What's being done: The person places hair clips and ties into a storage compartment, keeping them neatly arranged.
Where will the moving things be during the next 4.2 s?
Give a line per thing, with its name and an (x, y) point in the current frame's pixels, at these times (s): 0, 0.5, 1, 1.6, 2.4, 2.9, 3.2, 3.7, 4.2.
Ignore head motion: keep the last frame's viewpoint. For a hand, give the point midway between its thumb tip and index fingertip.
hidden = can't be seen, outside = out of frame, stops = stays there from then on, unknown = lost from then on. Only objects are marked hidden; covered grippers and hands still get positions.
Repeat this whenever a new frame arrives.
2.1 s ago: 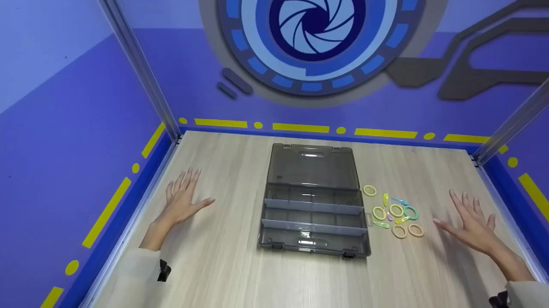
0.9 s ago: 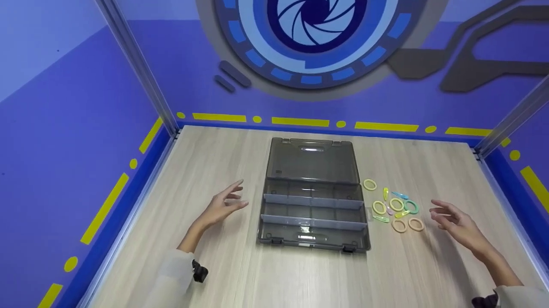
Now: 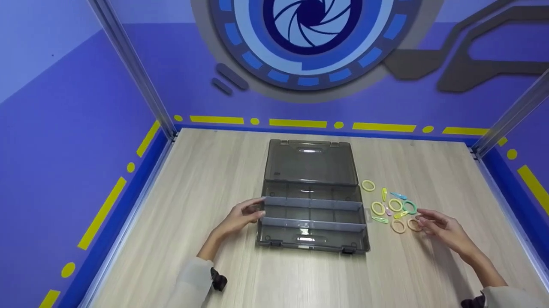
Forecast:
peach hair tie: (414, 225) (414, 225) (414, 225) (414, 225) (412, 220) (412, 223) (416, 224) (416, 218) (397, 212)
right hand: (422, 217) (419, 219) (420, 219) (424, 221) (419, 223) (419, 224) (421, 224) (419, 218) (403, 211)

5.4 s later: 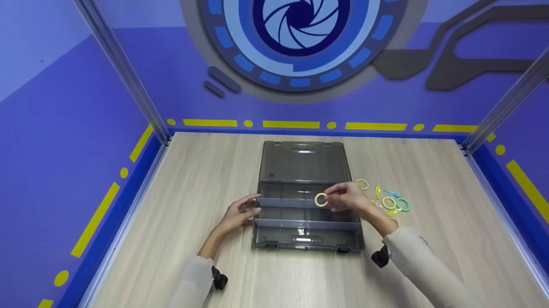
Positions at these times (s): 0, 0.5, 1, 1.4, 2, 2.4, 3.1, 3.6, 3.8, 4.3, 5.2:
peach hair tie: (322, 199) (299, 205) (286, 212) (280, 215) (274, 217) (271, 218) stops
right hand: (328, 199) (306, 206) (293, 213) (289, 215) (282, 216) (278, 217) (290, 211) (356, 197) (377, 196) (408, 203) (396, 221)

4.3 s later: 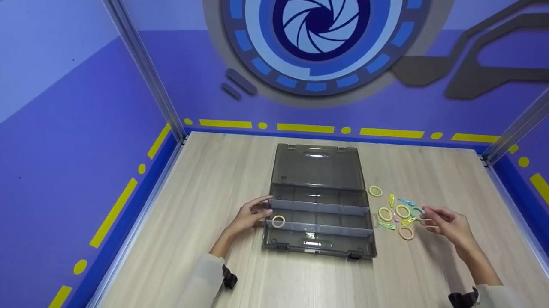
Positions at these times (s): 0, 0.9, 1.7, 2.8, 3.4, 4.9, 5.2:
peach hair tie: (406, 232) (406, 232) (413, 234) (376, 210) (338, 208) (292, 222) (292, 222)
right hand: (424, 212) (410, 230) (414, 231) (384, 210) (345, 209) (302, 221) (302, 221)

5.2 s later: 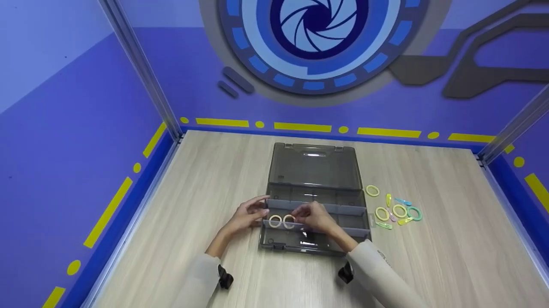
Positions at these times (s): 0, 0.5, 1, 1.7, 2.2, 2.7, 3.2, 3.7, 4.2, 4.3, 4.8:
green hair tie: (414, 213) (414, 213) (414, 213) (414, 213) (414, 213) (415, 214) (421, 217) (425, 210) (404, 198) (399, 198) (360, 202)
right hand: (299, 221) (318, 206) (370, 199) (429, 213) (425, 217) (423, 217) (428, 220) (430, 211) (410, 200) (405, 200) (367, 203)

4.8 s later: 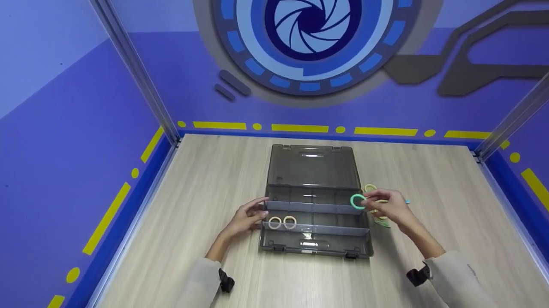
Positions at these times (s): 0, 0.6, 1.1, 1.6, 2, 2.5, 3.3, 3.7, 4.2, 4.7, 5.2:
green hair tie: (359, 201) (330, 212) (320, 214) (308, 218) (306, 222) stops
right hand: (366, 203) (336, 213) (326, 216) (315, 219) (313, 222) (313, 223) (350, 206) (391, 202) (418, 213) (411, 216) (406, 214)

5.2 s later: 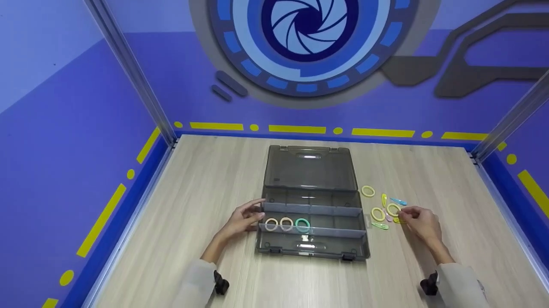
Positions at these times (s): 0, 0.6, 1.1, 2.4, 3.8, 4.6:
yellow hair tie: (394, 210) (397, 212) (402, 216) (357, 205) (323, 221) (319, 224)
right hand: (403, 215) (403, 215) (408, 216) (363, 205) (329, 221) (326, 224)

